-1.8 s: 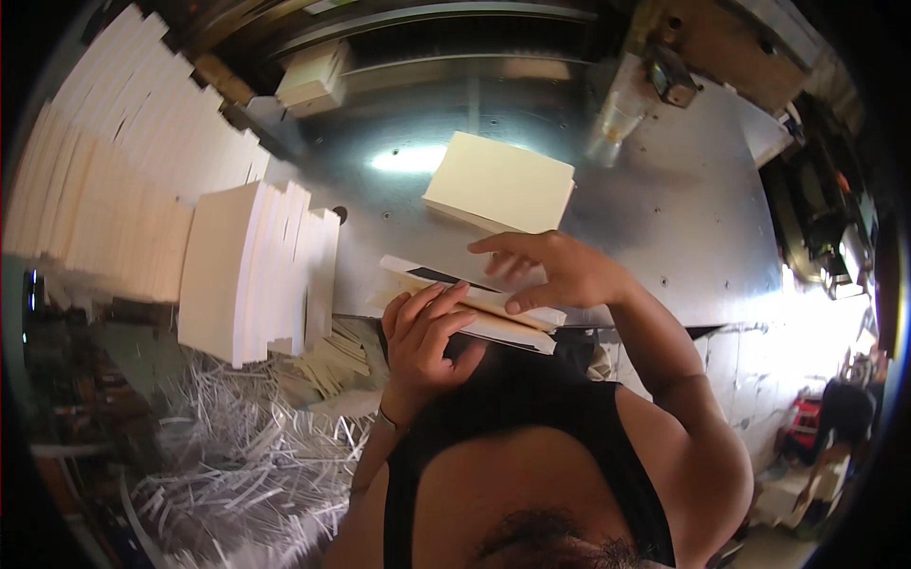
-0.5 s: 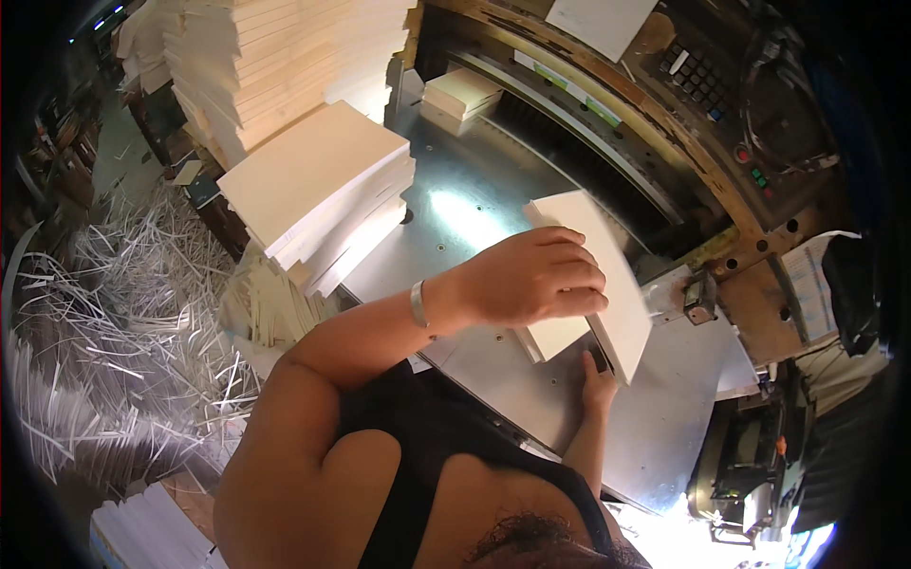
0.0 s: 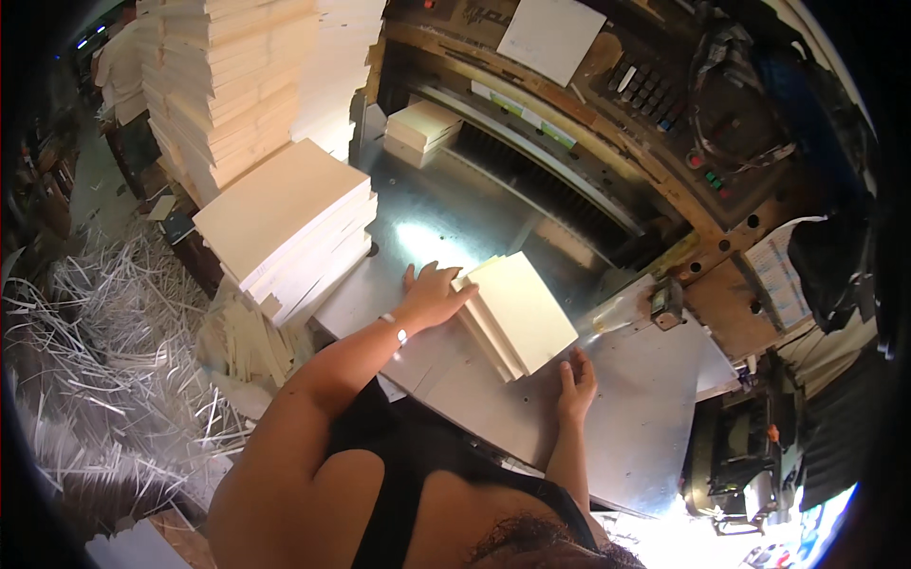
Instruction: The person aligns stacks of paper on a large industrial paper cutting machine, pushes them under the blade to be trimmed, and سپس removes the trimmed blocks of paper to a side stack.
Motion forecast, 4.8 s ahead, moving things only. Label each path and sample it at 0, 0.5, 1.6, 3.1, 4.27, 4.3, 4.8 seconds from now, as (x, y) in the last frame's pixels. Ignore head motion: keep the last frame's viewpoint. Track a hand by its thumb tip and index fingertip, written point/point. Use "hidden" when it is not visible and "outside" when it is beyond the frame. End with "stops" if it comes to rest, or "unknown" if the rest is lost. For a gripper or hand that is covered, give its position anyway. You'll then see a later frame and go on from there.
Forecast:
stack of cream paper: (510, 321) (483, 336) (474, 347) (474, 357) (466, 356) stops
left hand: (474, 291)/(455, 268) (414, 373)/(403, 344) (420, 375)/(412, 322) (431, 378)/(429, 334) (417, 371)/(404, 348) (416, 370)/(402, 347) (410, 380)/(413, 345)
right hand: (564, 364)/(576, 349) (526, 350)/(534, 311) (529, 373)/(545, 326) (504, 385)/(519, 354) (526, 385)/(541, 341) (524, 386)/(539, 341) (492, 397)/(498, 368)

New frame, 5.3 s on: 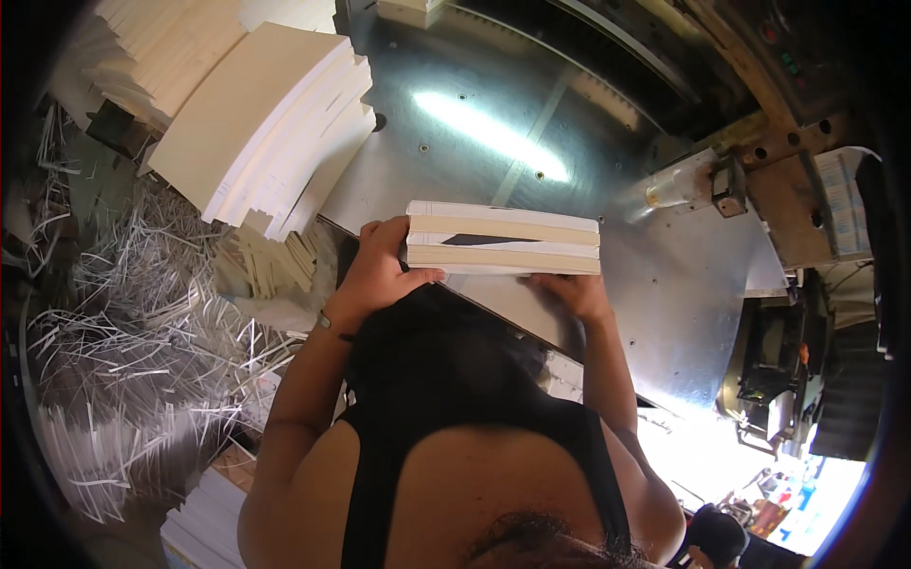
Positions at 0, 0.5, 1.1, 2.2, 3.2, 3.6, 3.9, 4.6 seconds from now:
stack of cream paper: (503, 240) (462, 232) (475, 217) (500, 114) (456, 8) (460, 8) stops
left hand: (439, 277)/(429, 226) (437, 287)/(404, 254) (435, 293)/(421, 247) (465, 237)/(454, 182) (465, 268)/(458, 234) (467, 277)/(456, 250) (466, 274)/(456, 247) (466, 272)/(462, 241)
right hand: (534, 283)/(535, 260) (534, 238)/(551, 186) (535, 179)/(543, 134) (506, 194)/(518, 157) (466, 31)/(472, 9) (475, 28)/(483, 4) (472, 22)/outside (469, 24)/(510, 0)

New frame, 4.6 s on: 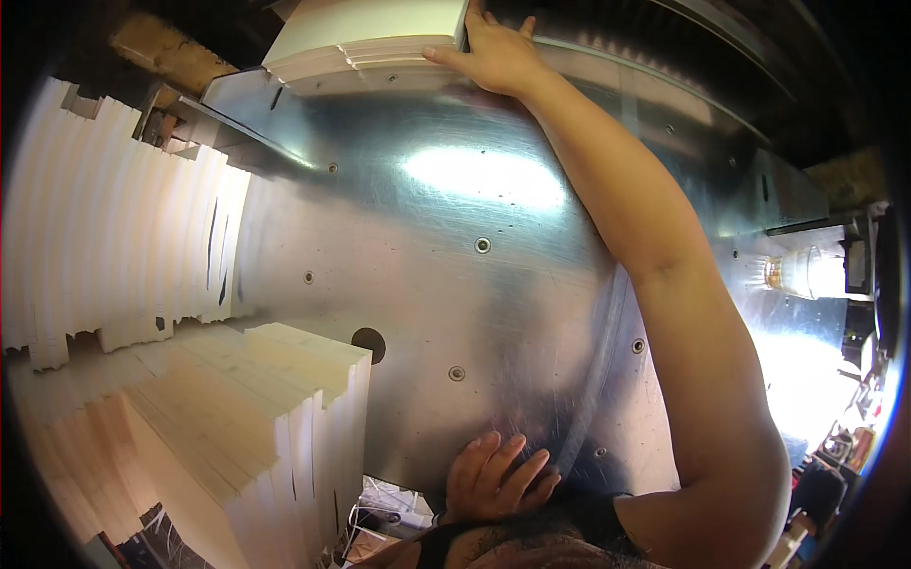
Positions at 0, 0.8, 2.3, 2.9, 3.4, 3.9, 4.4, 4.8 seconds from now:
stack of cream paper: (403, 31) (417, 17) (407, 21) stops
stack of cream paper: (185, 477) (185, 477) (208, 484) (257, 546) outside (579, 504) (552, 461) (541, 436)
left hand: (554, 473)/(542, 452) (554, 465)/(539, 447) (225, 528)/(222, 490) outside/(256, 527) outside outside/(470, 521) (488, 517)/(456, 460) (475, 510)/(464, 469)
right hand: (429, 56)/outside (457, 64)/(512, 12) (527, 246)/(539, 176) (519, 258)/(533, 188) (547, 447)/(698, 423) (728, 453)/(724, 375) (637, 440)/(634, 361) (614, 377)/(604, 293)

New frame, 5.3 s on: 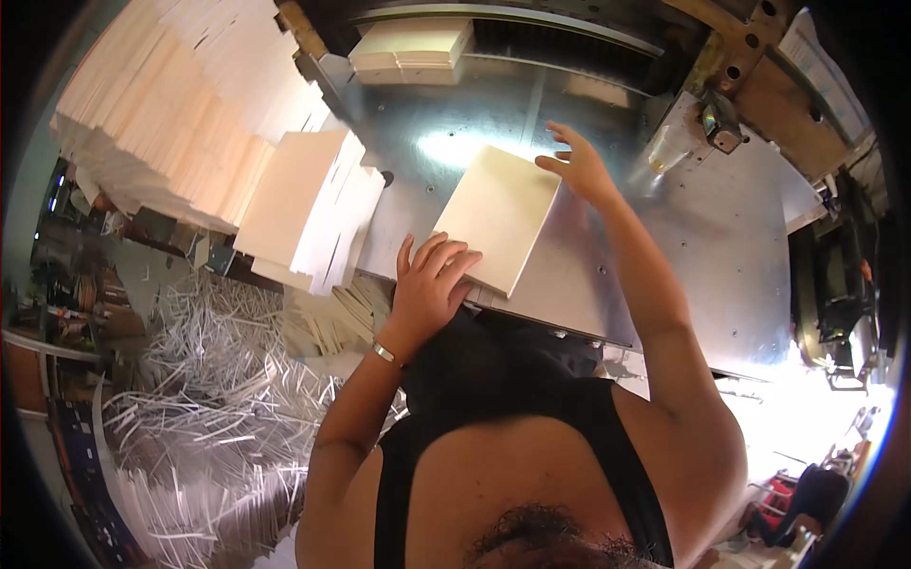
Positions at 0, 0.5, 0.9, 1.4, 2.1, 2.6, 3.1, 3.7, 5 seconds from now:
stack of cream paper: (494, 219) (517, 144) (502, 72) (478, 53) (487, 52) stops
left hand: (467, 288)/(475, 259) (496, 203)/(503, 174) (511, 214)/(484, 155) (505, 224)/(481, 171) (520, 224)/(494, 184) (524, 224)/(507, 192) (518, 224)/(503, 186) (523, 208)/(499, 166) (318, 285)/(309, 273)
right hand: (539, 162)/(552, 125) (520, 222)/(523, 181) (513, 120)/(515, 93) (491, 82)/(486, 60) (502, 76)/(522, 53) (498, 72)/(514, 58) (497, 64)/(519, 55) (497, 89)/(546, 65) (363, 113)/(364, 117)

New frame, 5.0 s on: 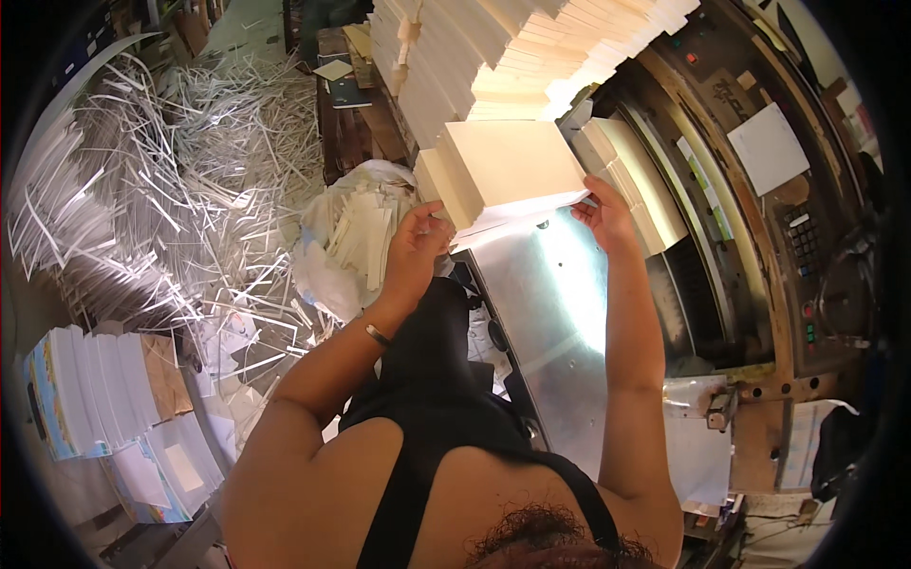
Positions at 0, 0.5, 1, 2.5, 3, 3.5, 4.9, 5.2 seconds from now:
stack of cream paper: (512, 174) (520, 207) (564, 337) (573, 358) (567, 340) (569, 339) (668, 306) (676, 286)
left hand: (443, 226)/(439, 207) (409, 205)/(433, 210) (495, 334)/(490, 319) (506, 351)/(521, 315) (508, 348)/(500, 318) (496, 347)/(499, 315) (582, 327)/(606, 282) (583, 337)/(600, 299)
right hand: (592, 178)/(581, 176) (582, 255)/(576, 232) (601, 394)/(607, 343) (565, 400)/(591, 371) (593, 374)/(613, 347) (613, 346)/(627, 323) (633, 339)/(654, 322) (654, 314)/(671, 301)

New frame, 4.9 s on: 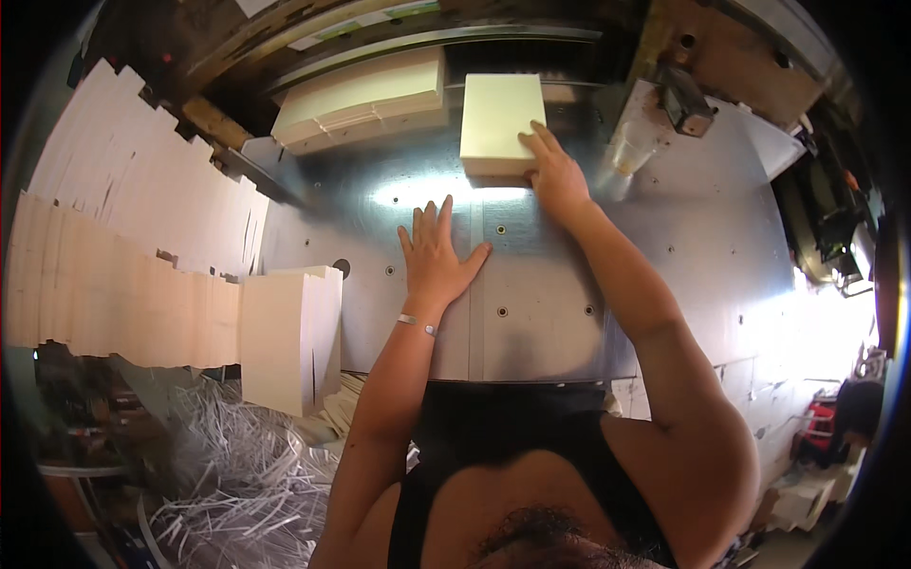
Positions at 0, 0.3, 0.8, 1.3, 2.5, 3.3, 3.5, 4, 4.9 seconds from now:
stack of cream paper: (503, 125) (492, 91) (480, 100) (467, 90) (483, 81) (503, 87) (508, 90) (512, 91) (530, 85)
left hand: (485, 248)/(442, 198) (495, 255)/(461, 211) (494, 256)/(460, 211) (491, 268)/(458, 220) (462, 103)/(437, 100) (469, 101)/(456, 108) (473, 100)/(457, 95) (477, 106)/(465, 94) (498, 97)/(493, 85)
right hand: (532, 178)/(523, 142) (520, 126)/(511, 96) (504, 111)/(494, 82) (496, 98)/(492, 74) (508, 100)/(504, 72) (534, 124)/(527, 92) (535, 132)/(529, 96) (586, 194)/(597, 137) (526, 169)/(537, 124)

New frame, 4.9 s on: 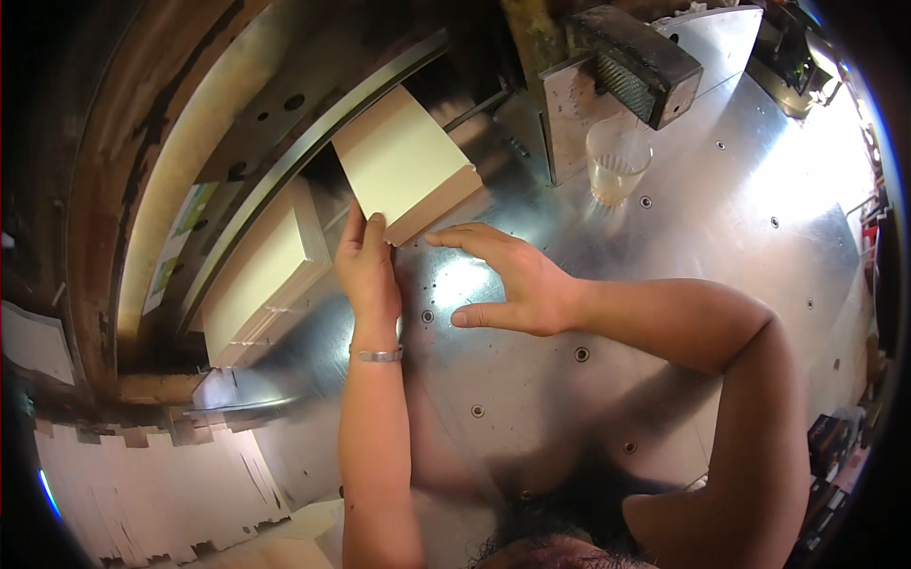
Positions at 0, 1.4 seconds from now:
stack of cream paper: (406, 164) (419, 126)
left hand: (377, 213)/(366, 193) (406, 127)/(407, 118)
right hand: (459, 323)/(439, 237) (437, 171)/(425, 134)

